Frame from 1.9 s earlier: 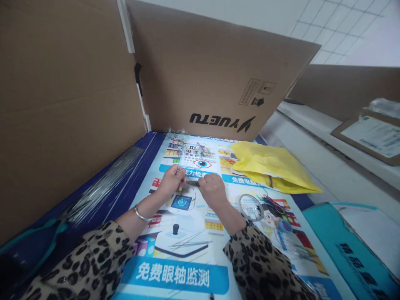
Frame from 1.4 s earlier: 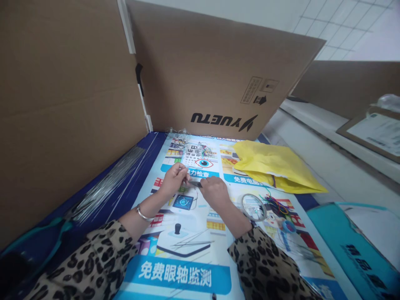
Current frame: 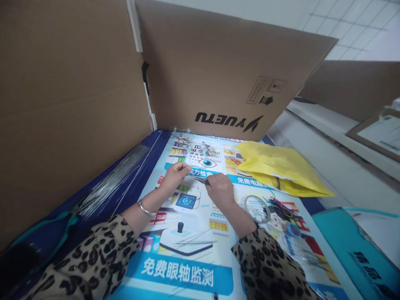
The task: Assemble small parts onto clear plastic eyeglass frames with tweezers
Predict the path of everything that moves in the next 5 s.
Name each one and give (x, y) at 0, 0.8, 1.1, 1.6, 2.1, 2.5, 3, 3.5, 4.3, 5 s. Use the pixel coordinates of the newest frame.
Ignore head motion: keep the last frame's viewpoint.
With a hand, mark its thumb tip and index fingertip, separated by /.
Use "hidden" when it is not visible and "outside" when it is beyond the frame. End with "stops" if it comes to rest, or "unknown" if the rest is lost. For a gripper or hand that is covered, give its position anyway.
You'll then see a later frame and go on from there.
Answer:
yellow-handled needle-nose pliers: (206, 181) (199, 184) (200, 185) (200, 184) (200, 185) (199, 186) (200, 188) (202, 192) (209, 181) (209, 183)
thin silvery wire frame: (193, 174) (190, 179) (190, 179) (191, 179) (191, 179) (191, 180) (191, 180) (193, 184) (194, 175) (196, 179)
left hand: (191, 168)/(188, 173) (194, 171)/(188, 177) (194, 171)/(189, 177) (194, 171)/(188, 178) (194, 172)/(189, 178) (193, 170)/(189, 177) (194, 172)/(192, 177) (197, 178)/(196, 182) (191, 170)/(190, 174) (193, 174)/(192, 180)
right hand: (207, 181)/(209, 183) (203, 183)/(203, 181) (203, 183)/(204, 183) (203, 183)/(204, 183) (203, 182)/(205, 184) (204, 186)/(205, 187) (200, 191)/(203, 192) (196, 195)/(201, 203) (206, 183)/(210, 186) (206, 185)/(210, 187)

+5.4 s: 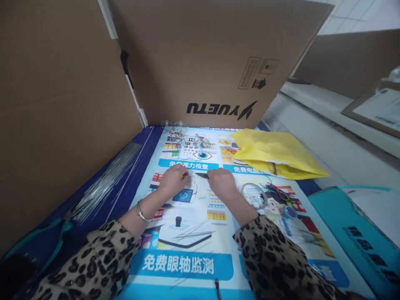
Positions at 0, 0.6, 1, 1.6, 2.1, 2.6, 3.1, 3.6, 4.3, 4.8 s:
left hand: (187, 176)/(188, 178) (186, 172)/(185, 175) (189, 172)/(190, 171) (195, 177)/(195, 177) (193, 173)/(192, 174) (192, 175)/(194, 175) stops
right hand: (212, 178)/(211, 178) (209, 177)/(209, 177) (207, 173)/(210, 176) (206, 172)/(210, 176) (206, 172)/(210, 176) (205, 172)/(209, 176) (209, 172)/(208, 168) stops

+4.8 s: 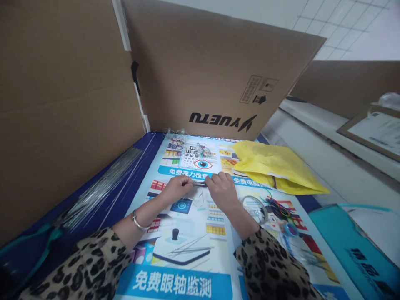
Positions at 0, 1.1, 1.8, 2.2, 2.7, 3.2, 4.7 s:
yellow-handled needle-nose pliers: (204, 184) (204, 184) (205, 183) (214, 180) (211, 183) (213, 182) (207, 180)
right hand: (209, 182)/(207, 180) (209, 182)/(208, 180) (210, 181)/(209, 181) (214, 179)/(211, 177) (215, 181)/(212, 179) (218, 181)/(215, 180) (206, 183)/(209, 178)

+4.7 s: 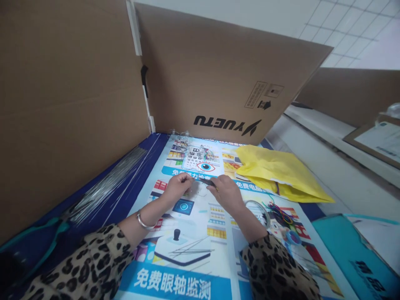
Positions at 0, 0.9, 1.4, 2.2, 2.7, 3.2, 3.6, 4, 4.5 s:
left hand: (193, 181)/(192, 184) (196, 185)/(194, 191) (199, 186)/(196, 190) (199, 187)/(195, 190) (198, 189)/(195, 192) (197, 189)/(196, 192) (197, 187)/(195, 190) (197, 187)/(195, 191) (194, 184)/(192, 187)
right hand: (209, 186)/(211, 181) (212, 185)/(211, 181) (212, 189)/(212, 182) (211, 189)/(212, 181) (213, 189)/(214, 186) (214, 189)/(216, 190) (212, 188)/(215, 188) stops

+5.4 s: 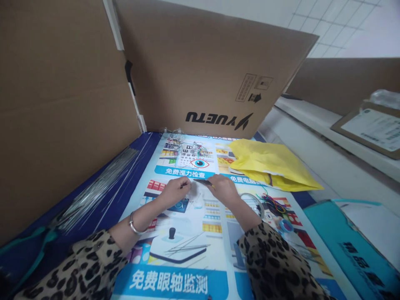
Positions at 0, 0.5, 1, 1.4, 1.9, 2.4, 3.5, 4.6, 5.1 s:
left hand: (188, 187)/(189, 190) (191, 182)/(189, 185) (191, 182)/(188, 186) (191, 184)/(193, 182) (191, 183)/(191, 184) (189, 186)/(190, 186) (192, 184)/(187, 183) (189, 183)/(184, 178) (189, 182)/(184, 178)

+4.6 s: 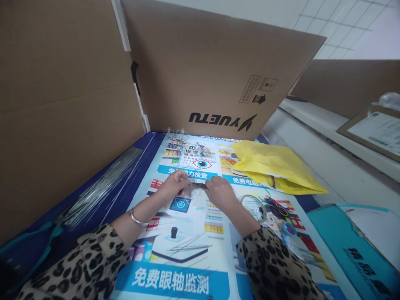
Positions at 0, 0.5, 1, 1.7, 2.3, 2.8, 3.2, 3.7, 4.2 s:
yellow-handled needle-nose pliers: (204, 186) (203, 185) (204, 183) (204, 186) (192, 235) (187, 243) (201, 202) (209, 185) (206, 167)
thin silvery wire frame: (191, 186) (192, 186) (192, 185) (195, 189) (192, 185) (185, 181) (185, 182) (198, 194) (201, 174)
short straight metal wire: hidden hidden hidden hidden hidden (185, 240) (195, 210) (202, 194) hidden
left hand: (192, 183)/(187, 179) (191, 182)/(186, 178) (187, 182)/(184, 177) (193, 183)/(189, 182) (188, 181)/(188, 181) (181, 171)/(181, 174) (182, 175)/(182, 178) (193, 196)/(196, 199) (200, 173)/(199, 175)
right hand: (206, 189)/(208, 187) (207, 188)/(208, 188) (205, 186)/(207, 185) (206, 189)/(209, 189) (202, 241)/(203, 232) (201, 238)/(199, 240) (203, 215)/(197, 212) (206, 198)/(201, 195) (204, 174)/(203, 174)

